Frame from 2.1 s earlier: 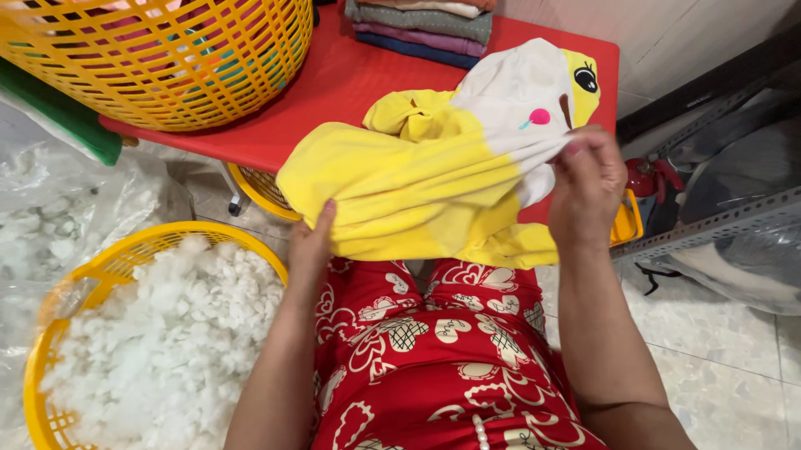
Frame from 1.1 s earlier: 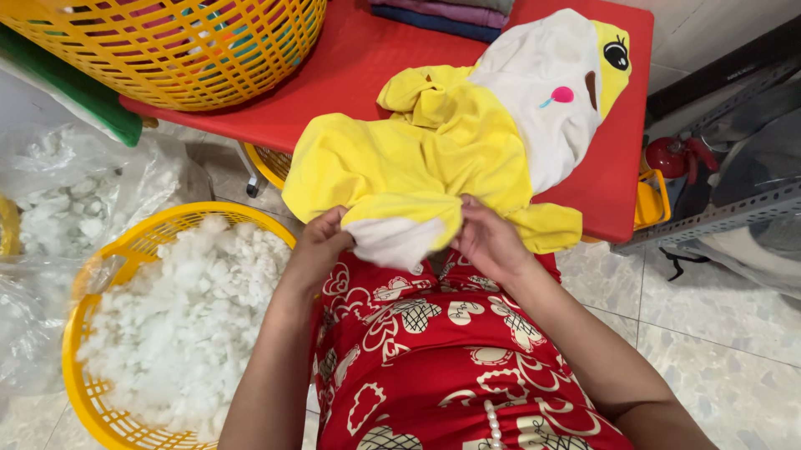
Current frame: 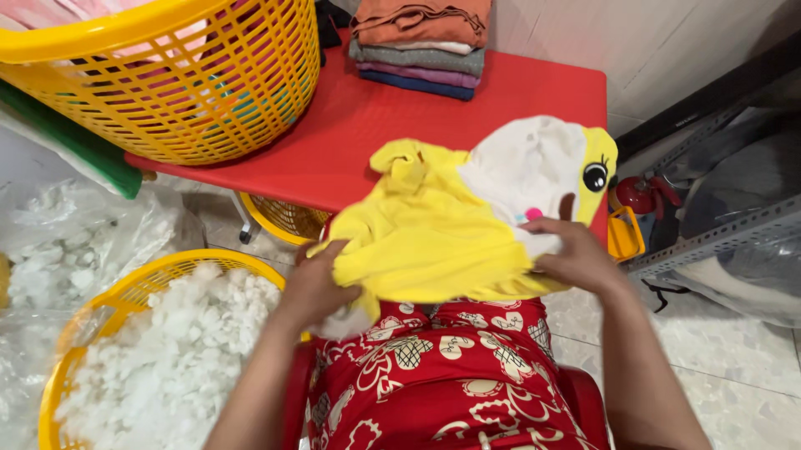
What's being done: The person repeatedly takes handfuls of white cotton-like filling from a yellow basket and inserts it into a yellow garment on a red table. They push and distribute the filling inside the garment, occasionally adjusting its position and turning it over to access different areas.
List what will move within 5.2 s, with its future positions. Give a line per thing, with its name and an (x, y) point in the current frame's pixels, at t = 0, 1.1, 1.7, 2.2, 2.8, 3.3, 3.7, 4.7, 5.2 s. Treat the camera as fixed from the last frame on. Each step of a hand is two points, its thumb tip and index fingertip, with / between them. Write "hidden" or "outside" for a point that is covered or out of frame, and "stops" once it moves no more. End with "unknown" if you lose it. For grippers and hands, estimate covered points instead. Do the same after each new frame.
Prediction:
yellow and white plush cover: (463, 219) (473, 131) (457, 152) (455, 187) (444, 181) (435, 176) (462, 132) (445, 139) (467, 178)
left hand: (364, 292)/(352, 235) (356, 180)/(331, 139) (414, 202)/(409, 130) (424, 265)/(427, 212) (365, 174)/(348, 152) (341, 216)/(290, 168) (300, 140)/(281, 132) (332, 150)/(338, 139) (381, 234)/(381, 203)
right hand: (540, 266)/(524, 229) (647, 103)/(652, 80) (499, 199)/(506, 153) (498, 203)/(505, 180) (558, 109)/(536, 88) (508, 201)/(524, 173) (643, 32)/(647, 27) (543, 169)/(539, 159) (604, 193)/(608, 178)

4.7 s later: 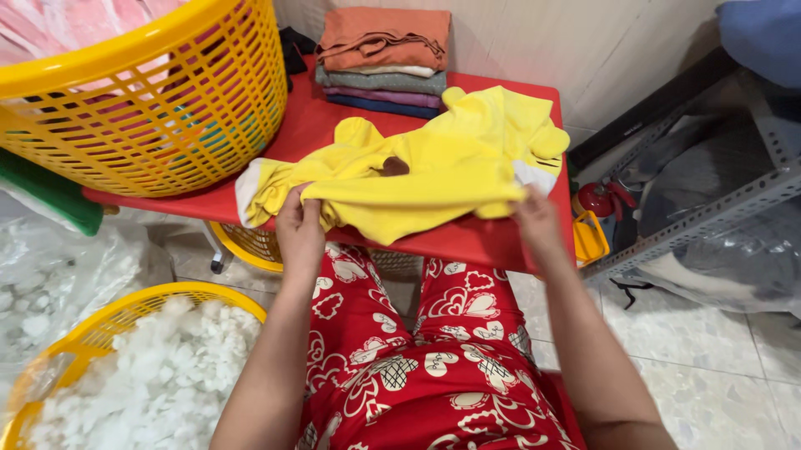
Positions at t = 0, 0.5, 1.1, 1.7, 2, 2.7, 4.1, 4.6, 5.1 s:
yellow and white plush cover: (419, 172) (444, 207) (448, 209) (452, 209) (436, 212) (446, 208) (443, 213) stops
left hand: (311, 190)/(316, 180) (365, 268)/(363, 238) (428, 279)/(433, 264) (482, 291)/(487, 286) (479, 305)/(484, 285) (515, 315)/(508, 295) (378, 224)/(363, 202) (413, 261)/(398, 241) (428, 197)/(425, 199)
right hand: (514, 193)/(509, 183) (573, 211)/(575, 196) (586, 275)/(603, 266) (510, 333)/(515, 295) (546, 293)/(528, 281) (538, 294)/(513, 291) (557, 272)/(568, 243) (442, 250)/(459, 214) (576, 234)/(572, 231)

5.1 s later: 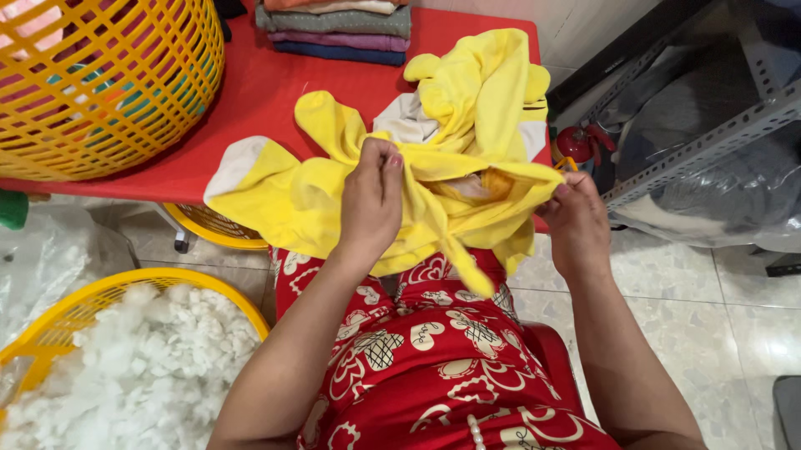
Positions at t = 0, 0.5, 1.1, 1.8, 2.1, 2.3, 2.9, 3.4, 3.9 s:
yellow and white plush cover: (413, 181) (426, 175) (415, 184) (402, 183) (417, 155) (419, 165) (402, 163) (403, 173) (409, 160)
small white stuffing tuft: hidden hidden hidden (411, 150) (392, 158) (329, 182) hidden hidden hidden
left hand: (395, 159)/(391, 161) (442, 192)/(446, 159) (408, 169)/(416, 157) (410, 166)/(402, 141) (392, 166)/(392, 155) (327, 197)/(324, 181) (250, 341)/(222, 329) (306, 225)/(298, 211) (405, 121)/(404, 82)
right hand: (561, 187)/(556, 184) (524, 144)/(529, 139) (466, 184)/(461, 163) (427, 161)/(426, 148) (395, 178)/(397, 168) (377, 198)/(369, 163) (397, 217)/(402, 173) (383, 184)/(380, 184) (476, 109)/(464, 65)

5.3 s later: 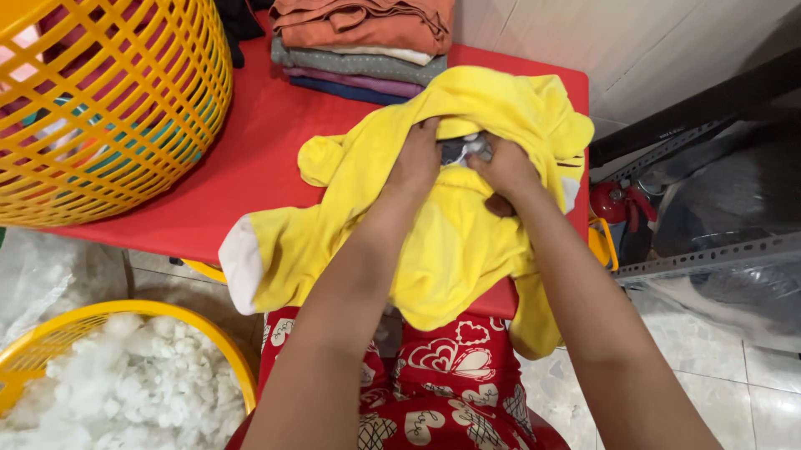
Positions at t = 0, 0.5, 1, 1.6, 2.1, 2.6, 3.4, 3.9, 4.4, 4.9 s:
yellow and white plush cover: (438, 194) (408, 243) (402, 242) (405, 250) (391, 247) (402, 255) stops
white wad of stuffing: hidden (413, 176) (428, 182) (440, 169) (442, 183) (446, 195) (436, 205) (456, 184) (440, 198) (434, 206)
left hand: (437, 145)/(434, 105) (378, 159)/(378, 152) (382, 161)/(371, 182) (383, 151)/(389, 175) (355, 147)/(355, 139) (407, 201)/(406, 180) (287, 192)/(283, 200) (153, 353)/(128, 351) (403, 219)/(387, 178) (412, 210)/(407, 195)
right hand: (468, 161)/(479, 139) (427, 213)/(431, 175) (425, 192)/(425, 170) (415, 192)/(443, 150) (444, 177)/(435, 174) (461, 180)/(443, 164) (432, 217)/(432, 181) (448, 196)/(446, 170) (431, 203)/(431, 182) (431, 200)/(430, 190)

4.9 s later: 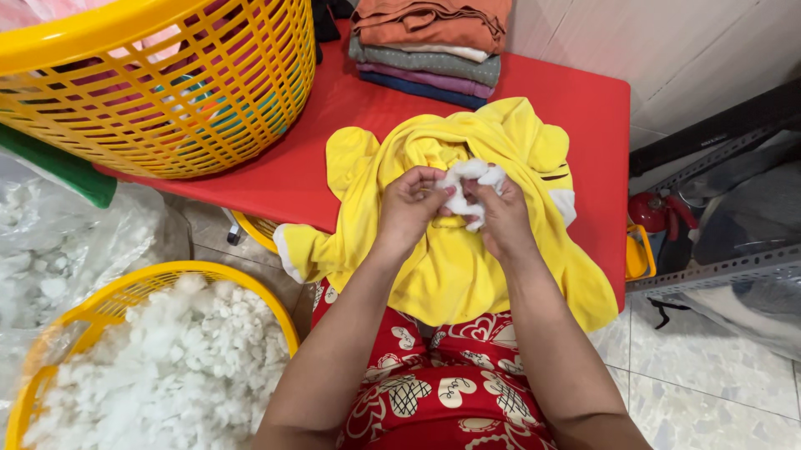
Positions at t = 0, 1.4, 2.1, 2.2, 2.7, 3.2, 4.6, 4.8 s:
yellow and white plush cover: (448, 219) (440, 209) (450, 204) (457, 208) stops
white wad of stuffing: (472, 188) (528, 190) (519, 183) (515, 184) (509, 180) (510, 167) hidden (528, 162)
small white stuffing tuft: hidden hidden (469, 172) (469, 172) (475, 169) (444, 166) hidden hidden
left hand: (452, 188)/(448, 176) (454, 237)/(471, 228) (438, 176)/(448, 169) (443, 177)/(450, 173) (485, 183)/(473, 158) (443, 172)/(448, 171) (269, 303)/(256, 287) (254, 305)/(240, 283)
right hand: (471, 180)/(470, 172) (519, 192)/(516, 185) (515, 189)/(514, 180) (516, 189)/(515, 172) (514, 192)/(513, 172) (500, 176)/(497, 168) (544, 174)/(534, 164) (528, 170)/(516, 156)

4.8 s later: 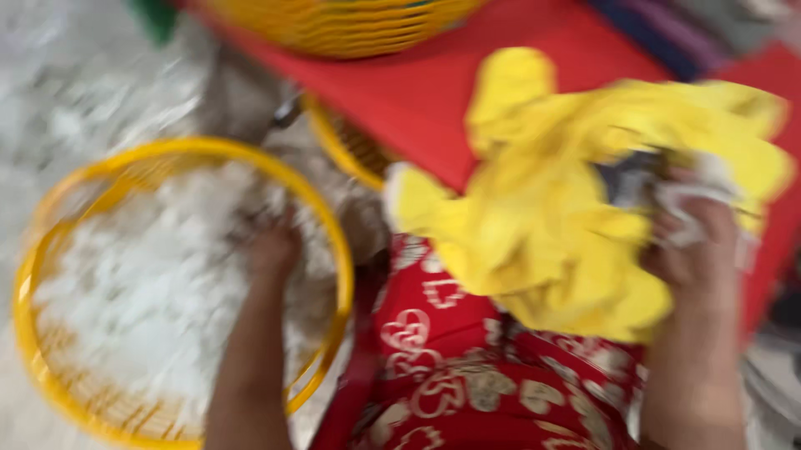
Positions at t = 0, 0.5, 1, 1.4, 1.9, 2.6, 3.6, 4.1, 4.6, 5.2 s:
white wad of stuffing: (695, 194) (643, 194) (632, 194) (635, 193) (624, 193) (617, 194) (608, 191) (605, 181) (628, 184) (644, 196)
small white stuffing tuft: hidden hidden hidden hidden hidden hidden (562, 172) (580, 177) (548, 151) hidden
left hand: (300, 233)/(290, 206) (459, 198)/(455, 182) (611, 191)/(618, 177) (587, 178)/(591, 167) (601, 192)/(607, 165) (580, 182)/(585, 163) (579, 176)/(585, 163) (602, 187)/(600, 164) (561, 145)/(556, 141) (323, 242)/(286, 211)
right hand: (692, 203)/(678, 180) (634, 207)/(626, 183) (623, 205)/(635, 173) (632, 186)/(633, 184) (614, 199)/(620, 177) (607, 197)/(603, 190) (605, 188)/(612, 175) (590, 194)/(607, 168) (625, 177)/(627, 174) (638, 189)/(645, 175)

